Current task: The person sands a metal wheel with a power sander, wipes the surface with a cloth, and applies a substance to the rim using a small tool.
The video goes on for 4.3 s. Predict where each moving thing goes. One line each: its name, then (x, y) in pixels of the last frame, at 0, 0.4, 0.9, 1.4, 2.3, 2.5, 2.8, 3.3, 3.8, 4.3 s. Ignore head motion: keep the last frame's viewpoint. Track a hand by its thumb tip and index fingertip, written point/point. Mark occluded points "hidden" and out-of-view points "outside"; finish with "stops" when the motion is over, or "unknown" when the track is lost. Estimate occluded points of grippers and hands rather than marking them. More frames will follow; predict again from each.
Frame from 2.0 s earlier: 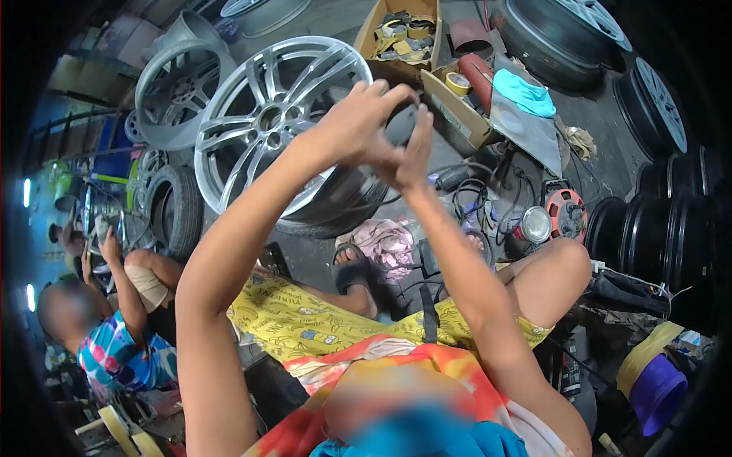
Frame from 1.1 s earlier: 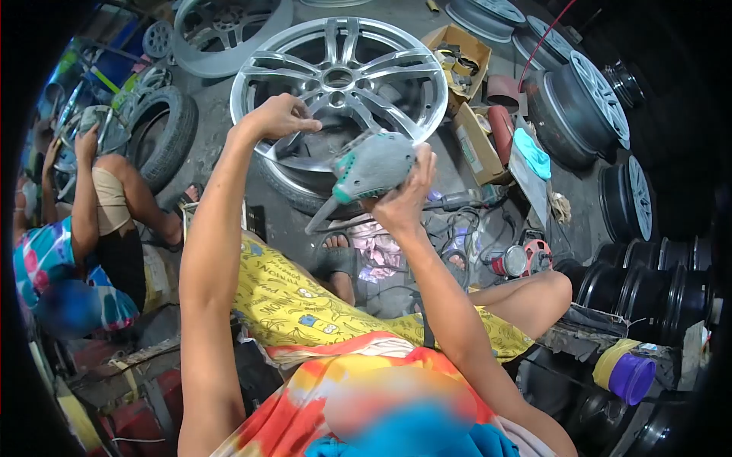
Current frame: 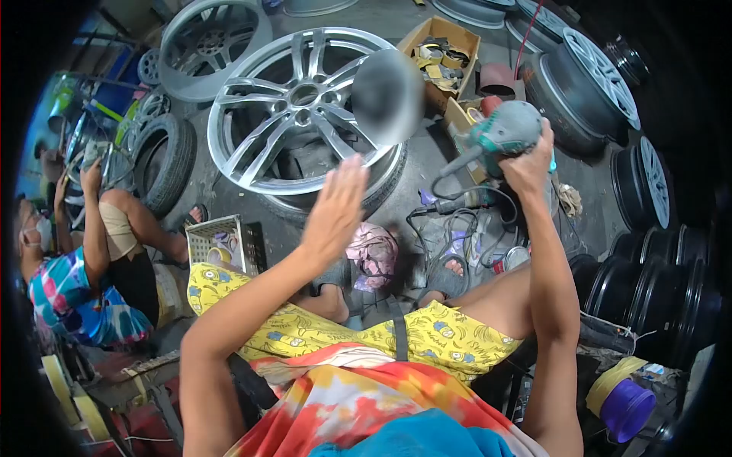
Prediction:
gray and green power sander: (504, 134) (421, 138) (408, 143) (427, 151) (436, 144) (425, 151) (427, 152) (426, 149) (422, 148) (373, 164)
left hand: (359, 208)/(361, 164) (308, 193)/(304, 173) (324, 192)/(318, 179) (352, 185)/(340, 172) (286, 124)/(277, 119) (287, 133)/(278, 127) (281, 136)/(273, 134) (280, 138)/(271, 140) (280, 139)/(272, 138) (288, 105)/(285, 100)
right hand: (494, 145)/(518, 118) (418, 144)/(439, 124) (401, 153)/(421, 130) (431, 159)/(463, 121) (426, 157)/(447, 131) (406, 157)/(443, 124) (410, 161)/(434, 132) (408, 154)/(434, 130) (415, 157)/(440, 123) (356, 180)/(393, 140)

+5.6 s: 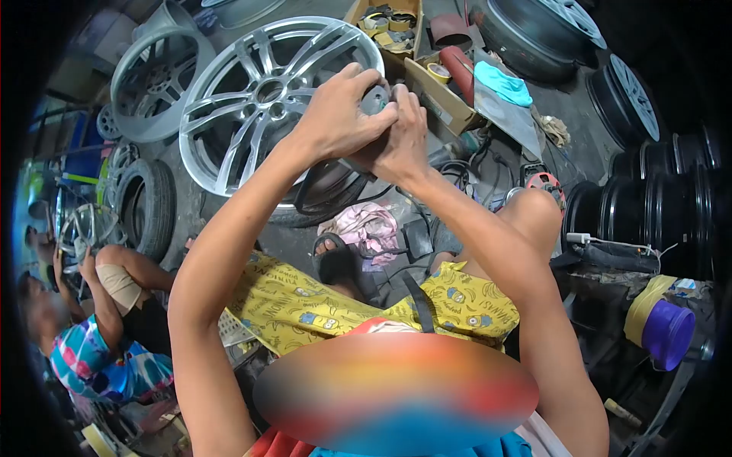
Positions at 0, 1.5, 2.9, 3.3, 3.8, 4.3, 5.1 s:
gray and green power sander: (371, 112) (367, 118) (343, 166) (409, 91) (358, 150) (235, 197) (420, 104)
left hand: (391, 105)/(380, 83) (383, 113)/(372, 91) (361, 163)/(357, 142) (450, 82)/(433, 62) (374, 151)/(368, 125) (249, 190)/(241, 179) (419, 135)/(399, 98)
right hand: (347, 144)/(377, 97) (334, 149)/(366, 106) (333, 181)/(342, 136) (390, 97)/(415, 70) (329, 169)/(359, 130) (256, 214)/(248, 172) (402, 96)/(412, 95)

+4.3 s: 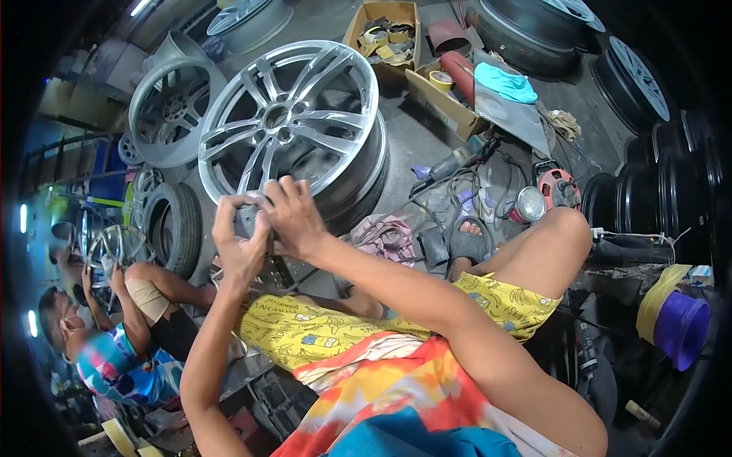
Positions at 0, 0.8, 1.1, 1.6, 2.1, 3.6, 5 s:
gray and green power sander: (248, 217) (414, 116) (440, 126) (477, 133) (445, 134) (352, 138) (321, 137)
silver double-spoke alloy wheel: (282, 121) (282, 121) (282, 121) (282, 121) (279, 122) (257, 140) (256, 145)
left hand: (258, 210)/(250, 201) (408, 147)/(385, 114) (365, 197)/(328, 166) (408, 132)/(399, 112) (297, 208)/(288, 192) (249, 162)/(244, 173) (326, 148)/(318, 96)
right hand: (270, 231)/(259, 194) (395, 110)/(406, 108) (429, 113)/(438, 115) (471, 118)/(480, 120) (429, 125)/(453, 117) (344, 140)/(349, 115) (328, 153)/(338, 117)

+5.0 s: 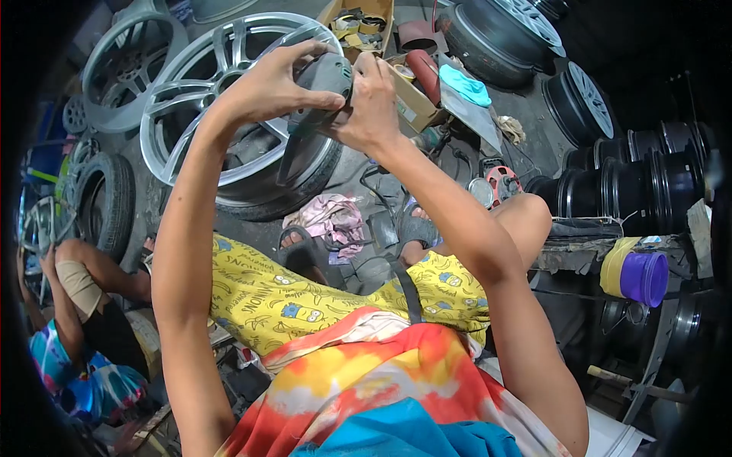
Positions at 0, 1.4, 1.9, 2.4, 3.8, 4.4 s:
gray and green power sander: (324, 89) (328, 82) (327, 88) (374, 67) (348, 79) (349, 83)
left hand: (335, 98)/(335, 47) (341, 102)/(344, 55) (341, 102)/(339, 56) (284, 147)/(268, 83) (211, 122)/(188, 140) (209, 124)/(189, 140)
right hand: (322, 109)/(342, 75) (319, 105)/(346, 72) (316, 111)/(342, 78) (351, 71)/(386, 48) (330, 96)/(354, 61) (333, 99)/(356, 62)

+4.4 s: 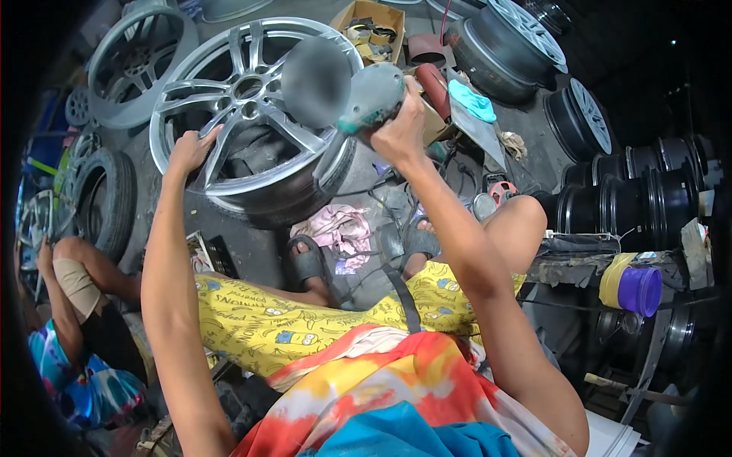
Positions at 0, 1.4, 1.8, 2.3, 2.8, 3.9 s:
gray and green power sander: (371, 98) (378, 78) (374, 89) (376, 99) (371, 96) (378, 96)
right hand: (354, 113)/(379, 78) (364, 85)/(386, 65) (360, 98)/(387, 69) (357, 105)/(377, 76) stops

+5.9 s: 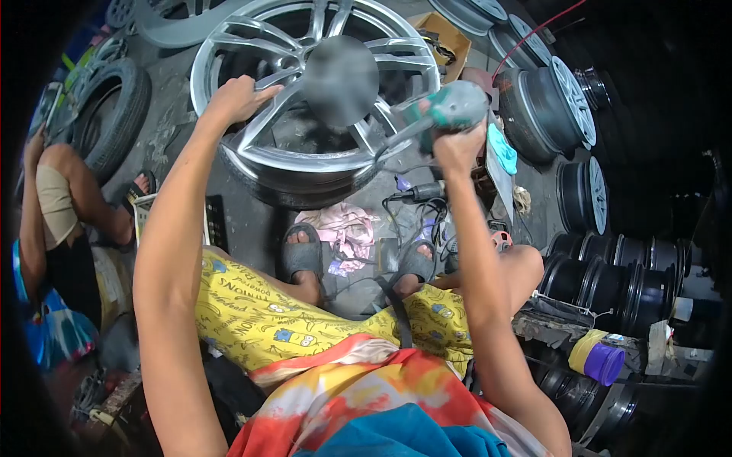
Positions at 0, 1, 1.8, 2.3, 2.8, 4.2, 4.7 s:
gray and green power sander: (448, 111) (455, 117) (446, 136) (464, 124) (455, 131) (410, 147) (461, 95)
left hand: (282, 86)/(245, 96) (276, 85)/(240, 96) (277, 86)/(240, 95) (278, 85)/(243, 94) (278, 86)/(241, 96) (263, 89)/(247, 92) (286, 81)/(257, 71)
right hand: (429, 106)/(460, 93) (439, 122)/(469, 109) (427, 135)/(464, 126) (441, 125)/(475, 109) (433, 133)/(455, 116) (398, 157)/(434, 128) (442, 97)/(471, 85)

